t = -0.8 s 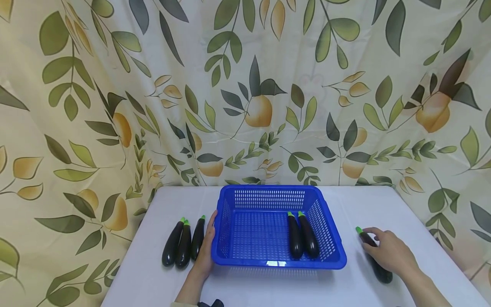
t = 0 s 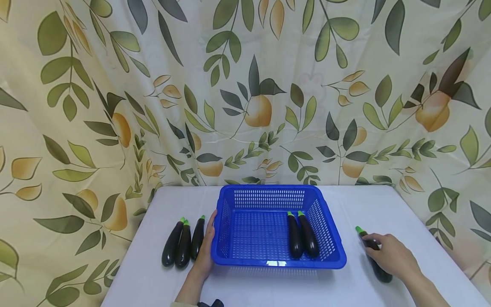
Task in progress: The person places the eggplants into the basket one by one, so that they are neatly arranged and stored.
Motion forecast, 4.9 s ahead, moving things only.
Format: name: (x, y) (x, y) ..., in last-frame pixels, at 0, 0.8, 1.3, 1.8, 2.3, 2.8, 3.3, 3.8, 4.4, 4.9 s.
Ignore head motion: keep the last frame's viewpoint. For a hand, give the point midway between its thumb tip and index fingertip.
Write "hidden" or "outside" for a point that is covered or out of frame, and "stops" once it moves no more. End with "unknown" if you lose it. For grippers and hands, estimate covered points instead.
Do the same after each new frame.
dark purple eggplant with green stem: (375, 258) (375, 256) (373, 249) (370, 241) (366, 235) (362, 229) (354, 223) (342, 219) (327, 217) (315, 218)
right hand: (373, 245) (375, 243) (373, 237) (370, 229) (367, 223) (362, 218) (354, 211) (344, 208) (327, 206) (316, 206)

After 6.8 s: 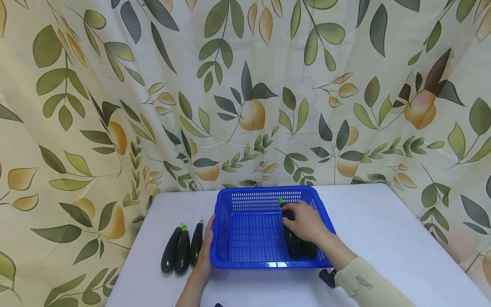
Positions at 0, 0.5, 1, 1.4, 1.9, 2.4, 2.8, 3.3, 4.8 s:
dark purple eggplant with green stem: (288, 224) (284, 226) (281, 228) (279, 230) (278, 232) (279, 234) stops
right hand: (291, 214) (286, 216) (283, 219) (281, 222) (281, 225) (282, 226) (283, 226) (283, 227) (282, 222)

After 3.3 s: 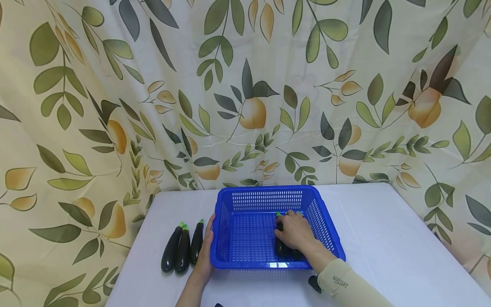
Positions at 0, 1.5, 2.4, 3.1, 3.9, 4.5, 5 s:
right hand: (284, 226) (283, 222) (289, 218) (298, 214) (315, 209) (328, 210) (332, 212)

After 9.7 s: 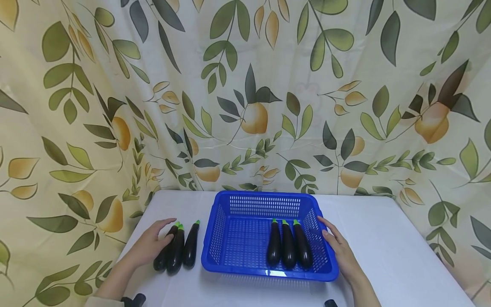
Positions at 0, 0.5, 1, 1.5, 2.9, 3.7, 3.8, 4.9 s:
dark purple eggplant with green stem: (164, 248) (164, 248) (165, 248) (164, 248) (168, 235) (178, 228) (180, 227) (199, 221)
left hand: (184, 226) (182, 233) (181, 238) (180, 237) (185, 228) (194, 221) (195, 220) (215, 214)

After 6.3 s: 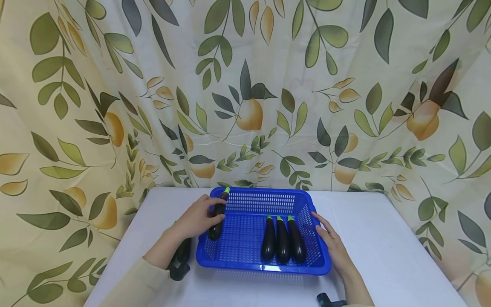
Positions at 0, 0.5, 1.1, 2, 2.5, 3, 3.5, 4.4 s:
dark purple eggplant with green stem: (218, 215) (223, 218) (227, 224) (228, 229) (227, 233) stops
left hand: (234, 209) (239, 212) (243, 219) (244, 224) (243, 228) stops

